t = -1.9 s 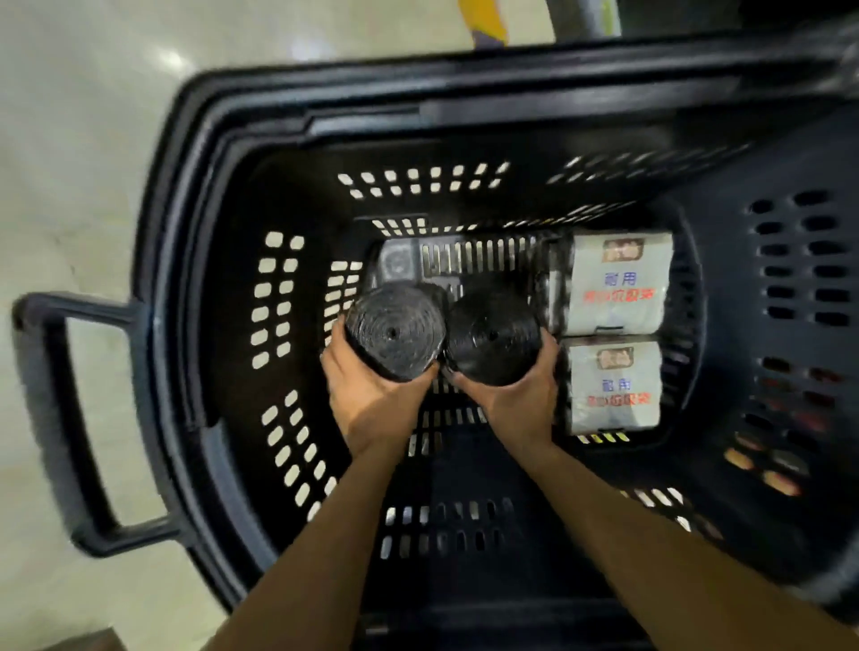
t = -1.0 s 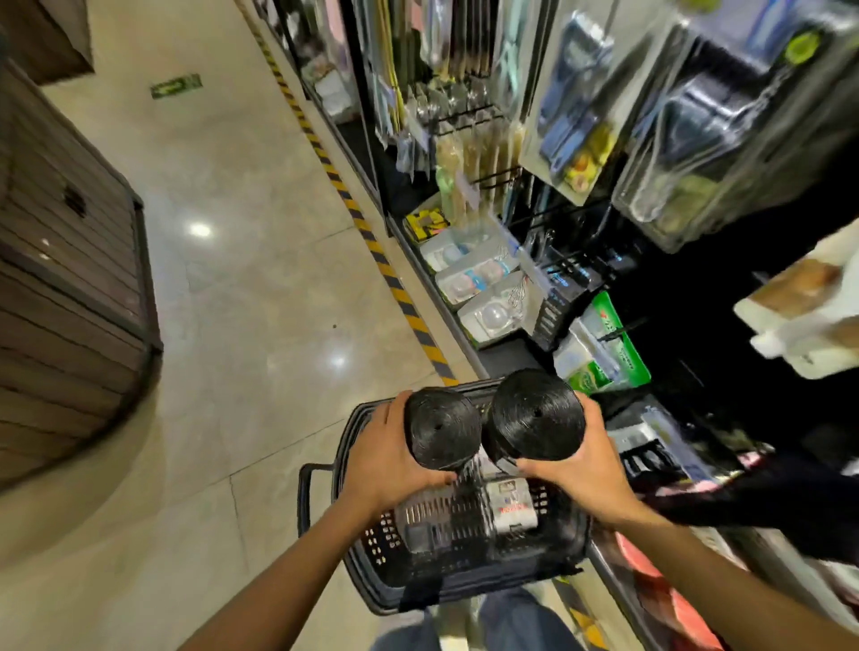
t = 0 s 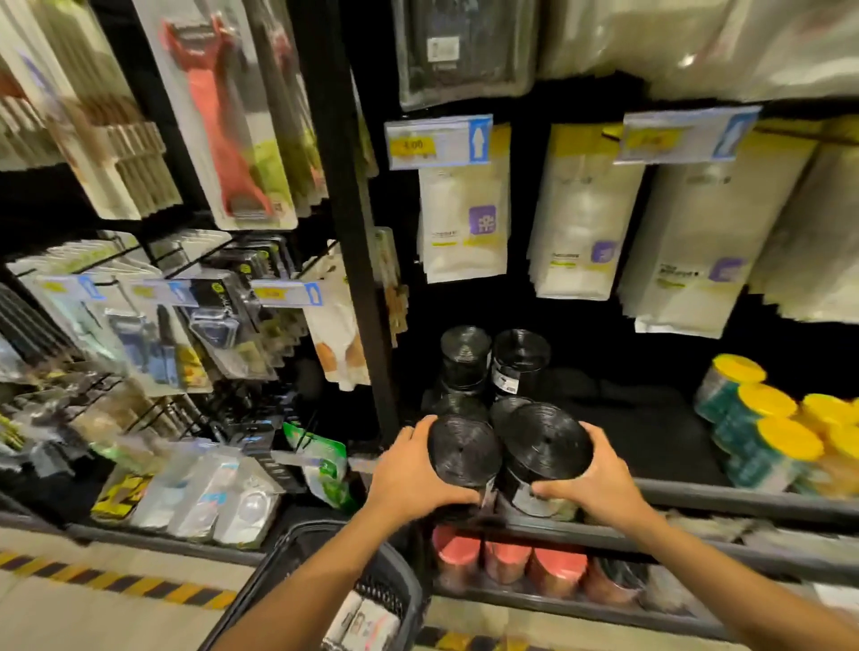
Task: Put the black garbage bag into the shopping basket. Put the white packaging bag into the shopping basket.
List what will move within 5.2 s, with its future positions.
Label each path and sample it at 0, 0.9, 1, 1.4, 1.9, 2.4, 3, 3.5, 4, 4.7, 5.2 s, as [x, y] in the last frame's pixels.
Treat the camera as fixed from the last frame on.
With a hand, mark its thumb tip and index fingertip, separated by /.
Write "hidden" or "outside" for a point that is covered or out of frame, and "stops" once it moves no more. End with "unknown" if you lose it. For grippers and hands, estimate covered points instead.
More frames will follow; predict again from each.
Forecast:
black garbage bag roll: [464, 455] [463, 388] [463, 389] stops
black garbage bag roll: [545, 448] [524, 398] [522, 399] [521, 399] [512, 400] stops
white pack of garbage bags: [342, 617] [342, 617] [342, 617] [342, 617] [342, 617] [342, 617] [342, 617] [342, 617] [329, 607] [313, 619] [232, 626]
white pack of garbage bags: [373, 627] [373, 627] [373, 627] [373, 627] [373, 627] [373, 627] [373, 627] [373, 627] [373, 632] [365, 637] [308, 562]
left hand: [484, 494]/[441, 416] [482, 406]/[442, 364] [481, 408]/[442, 365] [477, 410]/[435, 362] [476, 402]/[465, 372] [444, 544]/[415, 531] [311, 610]/[287, 606] [291, 619]/[282, 628] [332, 609]/[328, 625] [314, 623]/[306, 635] [232, 630]/[221, 649]
right hand: [529, 490]/[565, 424] [506, 411]/[544, 376] [503, 412]/[541, 376] [501, 414]/[543, 371] [508, 395]/[512, 368] [472, 527]/[457, 510] [346, 583]/[328, 566] [338, 603]/[335, 590] [362, 639]/[372, 614] [358, 632]/[367, 612] [304, 553]/[309, 546]

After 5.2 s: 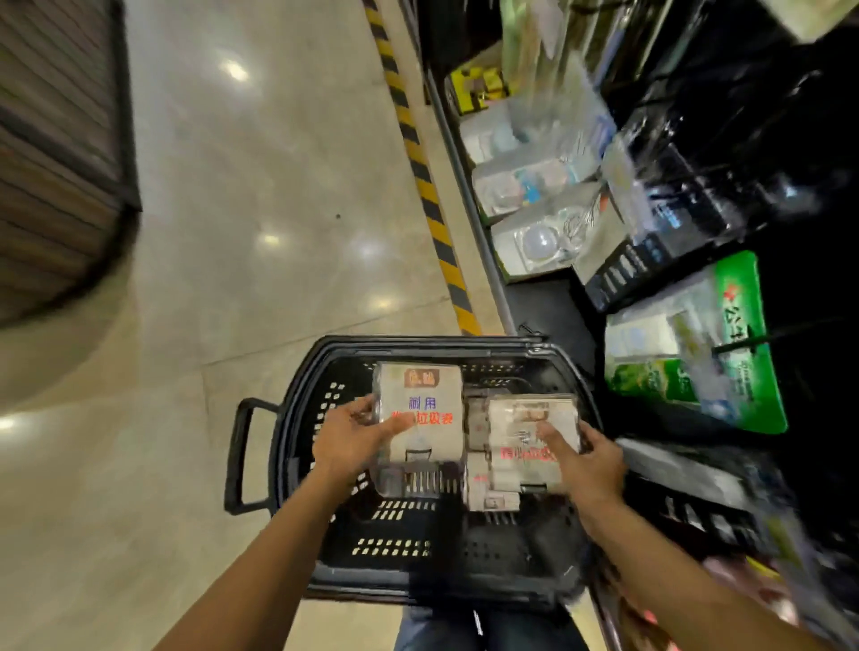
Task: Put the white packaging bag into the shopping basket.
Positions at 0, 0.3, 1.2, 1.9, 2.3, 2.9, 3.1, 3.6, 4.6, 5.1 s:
white pack of garbage bags: [420, 412] [383, 421] hidden hidden hidden outside outside outside stops
white pack of garbage bags: [533, 443] [583, 407] hidden hidden hidden outside outside hidden hidden hidden
left hand: [416, 422]/[398, 406] [366, 434]/[354, 410] unknown
right hand: [540, 428]/[551, 425] [587, 365]/[601, 359] unknown

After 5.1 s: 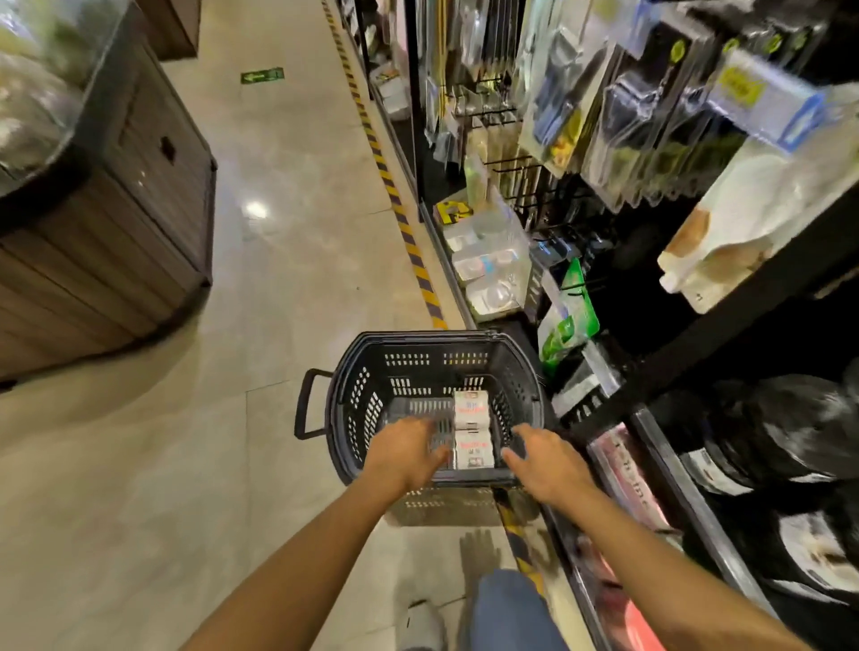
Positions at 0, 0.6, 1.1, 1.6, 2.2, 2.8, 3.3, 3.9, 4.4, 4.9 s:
white pack of garbage bags: [471, 409] [471, 409] [471, 407] [468, 403] [429, 370] [401, 303] [444, 386] outside outside outside
white pack of garbage bags: [472, 450] [472, 450] [474, 449] [472, 448] [483, 392] [480, 307] [540, 427] outside outside outside
left hand: [452, 444]/[440, 427] [452, 398]/[441, 398] [470, 413]/[455, 417] [463, 412]/[453, 409] [425, 381]/[418, 378] [394, 315]/[386, 311] [428, 393]/[427, 379] outside outside outside
right hand: [502, 443]/[515, 428] [483, 413]/[490, 413] [471, 445]/[490, 445] [474, 445]/[485, 448] [486, 390]/[493, 395] [485, 303]/[491, 309] [552, 431]/[556, 431] outside outside outside

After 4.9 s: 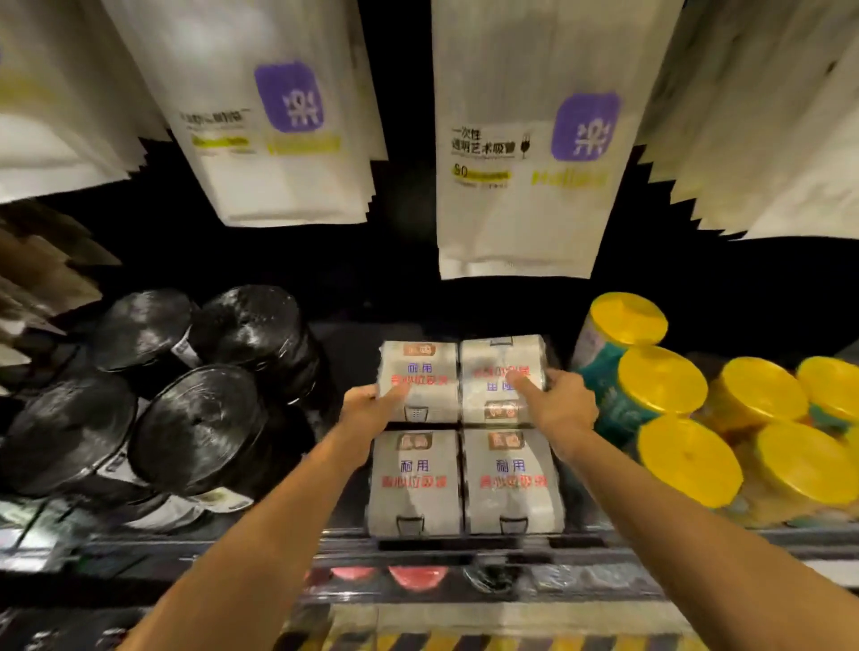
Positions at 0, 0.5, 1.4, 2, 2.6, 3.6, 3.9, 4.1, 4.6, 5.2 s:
left hand: [406, 387]/[410, 396] [407, 395]/[394, 406] [315, 539]/[292, 491] outside outside outside outside outside outside outside
right hand: [510, 368]/[523, 380] [504, 377]/[531, 391] [376, 496]/[379, 444] outside outside outside outside outside outside outside

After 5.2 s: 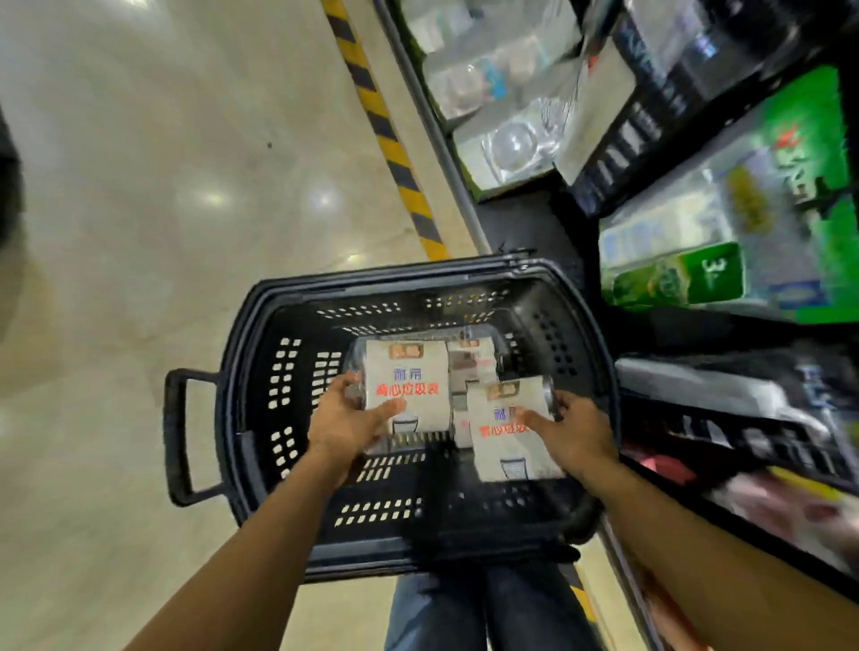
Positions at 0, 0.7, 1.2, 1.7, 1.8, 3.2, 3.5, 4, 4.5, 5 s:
white pack of garbage bags: [407, 387] [309, 643] hidden hidden hidden outside outside outside outside hidden
white pack of garbage bags: [514, 428] outside hidden hidden hidden outside outside outside outside hidden
left hand: [403, 406]/[376, 382] outside/[187, 597] unknown
right hand: [513, 405]/[527, 400] [770, 517]/[831, 595] unknown

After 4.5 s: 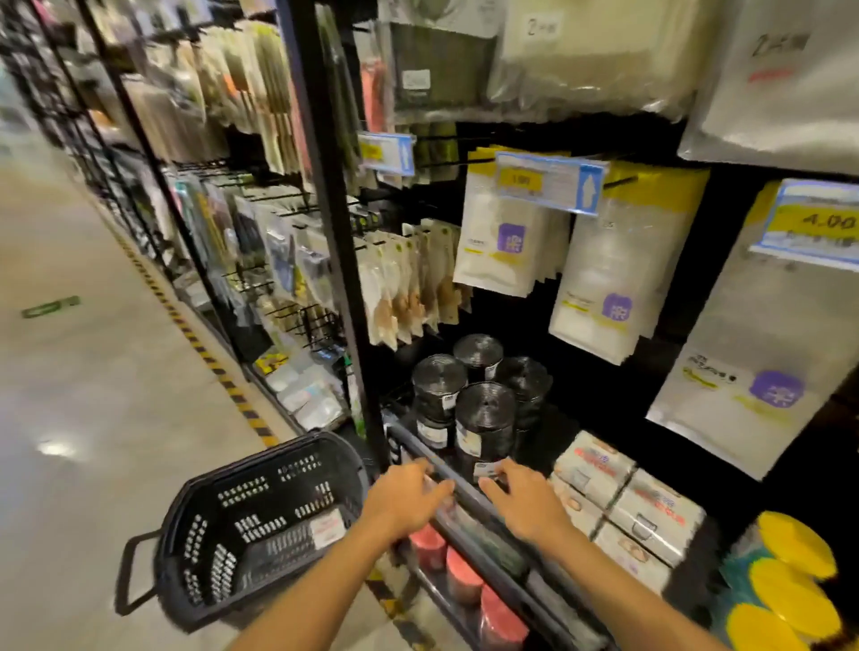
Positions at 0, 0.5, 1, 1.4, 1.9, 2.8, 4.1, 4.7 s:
white pack of garbage bags: [328, 528] [328, 528] [328, 528] [328, 528] [328, 528] [329, 526] [228, 425] [224, 392]
white pack of garbage bags: [331, 553] [331, 553] [331, 553] [331, 553] [331, 553] [340, 568] [290, 420] [286, 386]
left hand: [452, 477]/[432, 475] [221, 555]/[204, 557] [186, 515]/[177, 528] [249, 471]/[241, 482] [291, 504]/[282, 512] [331, 536]/[320, 546] [222, 443]/[214, 443] [211, 404]/[209, 410]
right hand: [480, 472]/[489, 468] [254, 538]/[273, 517] [208, 506]/[229, 495] [275, 466]/[290, 467] [316, 513]/[327, 511] [337, 566]/[351, 563] [282, 412]/[300, 427] [293, 381]/[295, 383]

